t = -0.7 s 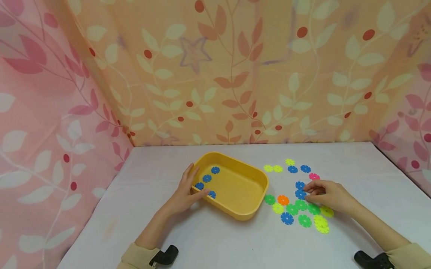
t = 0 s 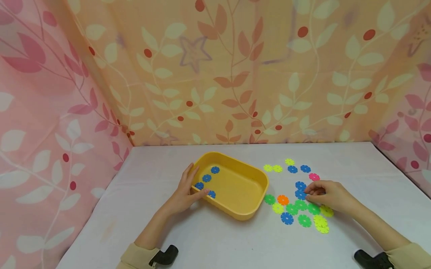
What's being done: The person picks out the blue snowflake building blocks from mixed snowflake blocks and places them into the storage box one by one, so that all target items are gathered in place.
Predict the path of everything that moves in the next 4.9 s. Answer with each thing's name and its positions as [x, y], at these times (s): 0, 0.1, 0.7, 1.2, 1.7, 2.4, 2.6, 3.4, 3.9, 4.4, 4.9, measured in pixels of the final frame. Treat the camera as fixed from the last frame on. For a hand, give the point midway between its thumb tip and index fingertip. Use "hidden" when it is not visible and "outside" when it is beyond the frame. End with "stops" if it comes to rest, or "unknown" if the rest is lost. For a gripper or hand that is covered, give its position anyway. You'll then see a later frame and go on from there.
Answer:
blue snowflake block: [301, 194] [301, 194] [301, 194] [283, 180] [228, 179] [219, 185] stops
right hand: [306, 198] [306, 198] [306, 197] [287, 184] [233, 181] [222, 186] [222, 186] [220, 183] [243, 162] [290, 173] [305, 186]

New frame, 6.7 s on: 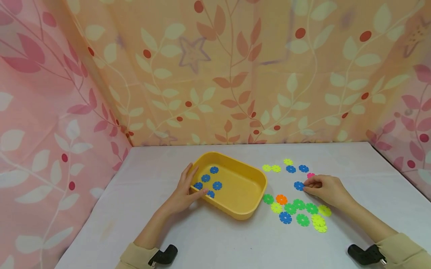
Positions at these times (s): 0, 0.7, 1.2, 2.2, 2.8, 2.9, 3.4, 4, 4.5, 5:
blue snowflake block: [299, 186] [288, 180] [237, 174] [226, 179] stops
right hand: [304, 189] [291, 182] [242, 177] [228, 181] [227, 179] [227, 179] [239, 167] [285, 182] [289, 217] [289, 219]

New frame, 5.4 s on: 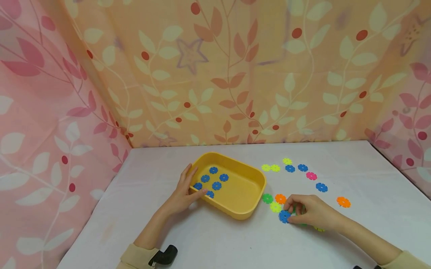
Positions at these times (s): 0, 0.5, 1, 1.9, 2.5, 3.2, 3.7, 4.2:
blue snowflake block: [285, 217] [285, 216] [257, 186] [223, 200] stops
right hand: [288, 218] [287, 214] [259, 185] [222, 199] [221, 199] [246, 177] [285, 167] [306, 163]

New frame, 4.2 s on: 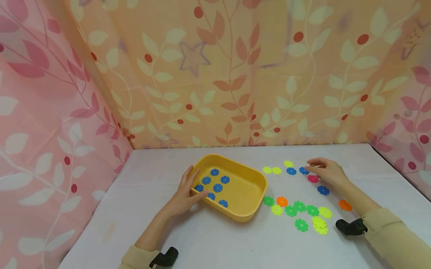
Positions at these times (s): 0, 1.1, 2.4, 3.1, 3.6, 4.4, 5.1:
blue snowflake block: [304, 170] [303, 170] [277, 164] [227, 195] [230, 196] stops
right hand: [307, 166] [308, 172] [280, 167] [230, 194] [231, 196] [231, 195] [244, 162]

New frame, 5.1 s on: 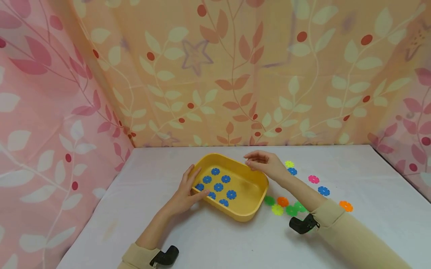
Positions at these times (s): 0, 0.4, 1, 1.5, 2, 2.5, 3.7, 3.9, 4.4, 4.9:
blue snowflake block: [292, 171] [292, 171] [292, 171] [292, 171] [292, 172] [292, 172] [236, 186] stops
right hand: [246, 161] [281, 158] [298, 170] [297, 173] [297, 173] [297, 173] [238, 187] [240, 187] [241, 186] [253, 176]

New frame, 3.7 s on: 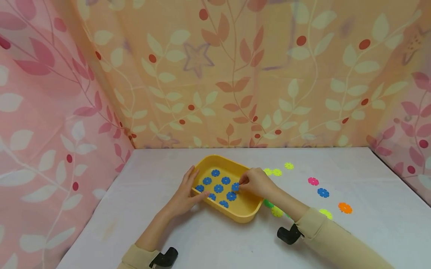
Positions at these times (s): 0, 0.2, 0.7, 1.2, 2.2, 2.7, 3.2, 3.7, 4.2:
blue snowflake block: [323, 193] [323, 193] [323, 193] [323, 193] [323, 193] [323, 192] [322, 192] [289, 182] hidden
right hand: [238, 188] [240, 188] [241, 187] [253, 178] [327, 189] [329, 195] [328, 195] [294, 184] unknown

